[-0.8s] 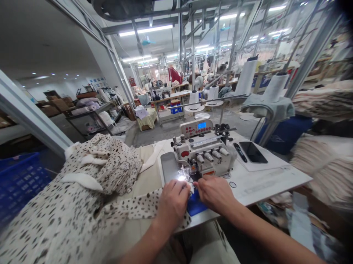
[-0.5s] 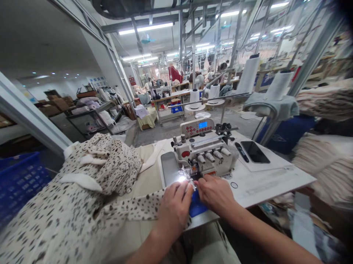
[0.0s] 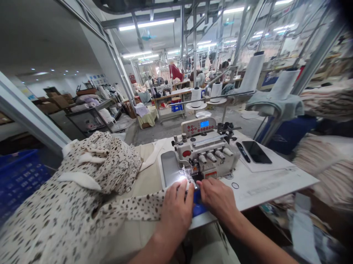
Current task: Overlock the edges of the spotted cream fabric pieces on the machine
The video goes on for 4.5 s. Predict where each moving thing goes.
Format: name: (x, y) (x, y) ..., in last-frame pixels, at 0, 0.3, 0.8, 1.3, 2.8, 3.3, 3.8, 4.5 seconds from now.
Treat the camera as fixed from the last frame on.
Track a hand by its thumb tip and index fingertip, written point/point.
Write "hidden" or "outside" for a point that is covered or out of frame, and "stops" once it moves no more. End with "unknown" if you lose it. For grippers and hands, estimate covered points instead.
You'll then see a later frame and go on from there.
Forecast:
spotted cream fabric piece: (141, 208) (141, 207) (133, 209) (131, 213) hidden (115, 241) (158, 217) (187, 213)
black thread snips: hidden hidden hidden (195, 205) hidden hidden (177, 188) (239, 174)
left hand: (190, 201)/(193, 185) (192, 202)/(191, 186) (182, 182)/(179, 172) (176, 192)/(178, 190) outside outside outside (199, 224)/(199, 224)
right hand: (200, 182)/(204, 190) (206, 189)/(202, 195) (206, 193)/(202, 196) (186, 202)/(184, 201) unknown

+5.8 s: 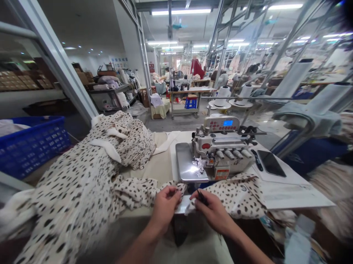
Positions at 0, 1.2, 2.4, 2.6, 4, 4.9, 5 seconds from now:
spotted cream fabric piece: (179, 194) (173, 191) (170, 195) (170, 196) (152, 190) (158, 193) (158, 193)
black thread snips: (201, 197) (200, 208) (208, 183) (205, 183) (210, 183) stops
left hand: (182, 192)/(179, 192) (144, 177)/(140, 180) (195, 178)/(192, 177) (195, 179)/(192, 178) (197, 171)/(197, 172) (200, 182)/(204, 176) (199, 182)/(204, 176)
right hand: (196, 200)/(193, 203) (193, 204)/(190, 203) (196, 184)/(197, 183) (193, 184)/(196, 184) (202, 175)/(200, 186) (208, 177)/(204, 176) (208, 179)/(203, 175)

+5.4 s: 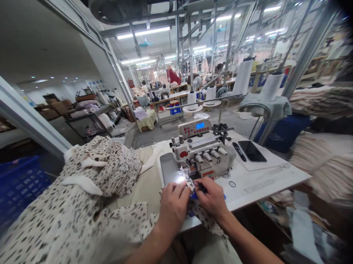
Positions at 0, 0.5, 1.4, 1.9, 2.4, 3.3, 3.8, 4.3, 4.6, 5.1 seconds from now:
spotted cream fabric piece: (145, 222) (146, 223) (146, 223) (140, 218) (167, 213) (189, 216) (177, 213) (176, 215) (175, 225) (182, 213)
black thread snips: (200, 188) hidden hidden hidden hidden (223, 192) (249, 229) (208, 205) (187, 193) (202, 209)
left hand: (187, 196)/(191, 189) (188, 194)/(192, 186) (188, 196)/(191, 183) (191, 196)/(183, 180) (164, 180)/(164, 174) (195, 196)/(192, 188) (162, 174)/(165, 168) (171, 179)/(173, 170) (173, 199)/(175, 184) (172, 165)/(170, 160)
right hand: (198, 186)/(194, 184) (198, 179)/(204, 187) (196, 179)/(200, 187) (210, 184)/(207, 192) (200, 197)/(204, 207) (212, 190)/(212, 196) (236, 225)/(236, 235) unknown

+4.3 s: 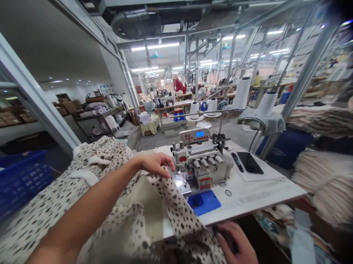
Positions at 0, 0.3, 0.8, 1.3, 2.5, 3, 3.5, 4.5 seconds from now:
spotted cream fabric piece: (171, 213) (169, 223) (177, 215) (181, 225) (185, 223) (187, 231) (189, 223) (189, 229)
black thread snips: (201, 208) (182, 195) (196, 213) (189, 207) (196, 200) stops
left hand: (169, 179)/(171, 172) (170, 198)/(172, 185) (171, 168)/(170, 163) (172, 197)/(177, 188) (184, 202)/(188, 192) (186, 204)/(190, 194) stops

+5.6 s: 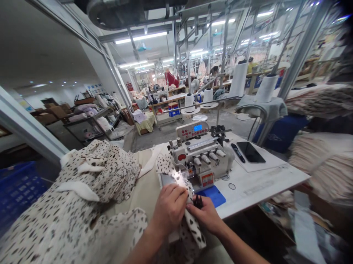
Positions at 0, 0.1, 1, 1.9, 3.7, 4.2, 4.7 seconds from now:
spotted cream fabric piece: (188, 227) (187, 227) (183, 227) (179, 228) (183, 208) (186, 201) (190, 206)
left hand: (186, 200)/(190, 194) (186, 198)/(190, 192) (186, 199)/(191, 193) (186, 197)/(189, 192) (151, 235)/(149, 234) (196, 244)/(199, 244) (186, 197)/(190, 193)
right hand: (187, 204)/(187, 206) (187, 204)/(187, 206) (187, 202)/(187, 205) (187, 202)/(187, 205) (190, 208)/(190, 200) (190, 205)/(194, 209) (191, 202)/(189, 203)

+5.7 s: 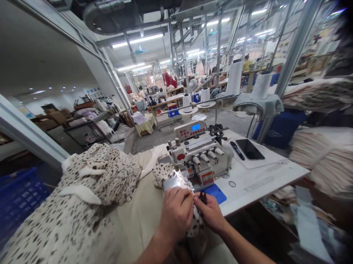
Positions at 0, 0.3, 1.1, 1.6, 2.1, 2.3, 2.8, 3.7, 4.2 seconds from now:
spotted cream fabric piece: (194, 213) (195, 213) (187, 198) (181, 187) (182, 194) (184, 199) (184, 200) (180, 188) (179, 185)
left hand: (191, 202)/(195, 198) (192, 203)/(195, 199) (184, 201)/(188, 196) (186, 200)/(189, 195) (184, 216)/(179, 214) (196, 219)/(196, 214) (202, 231)/(195, 215) (193, 215)/(193, 206) (193, 205)/(197, 197)
right hand: (193, 197)/(190, 200) (193, 197)/(190, 200) (197, 207)/(194, 204) (193, 201)/(190, 203) (193, 200)/(192, 204) (194, 201)/(191, 205) (194, 204)/(192, 203) (193, 201)/(192, 204) (192, 197)/(189, 202)

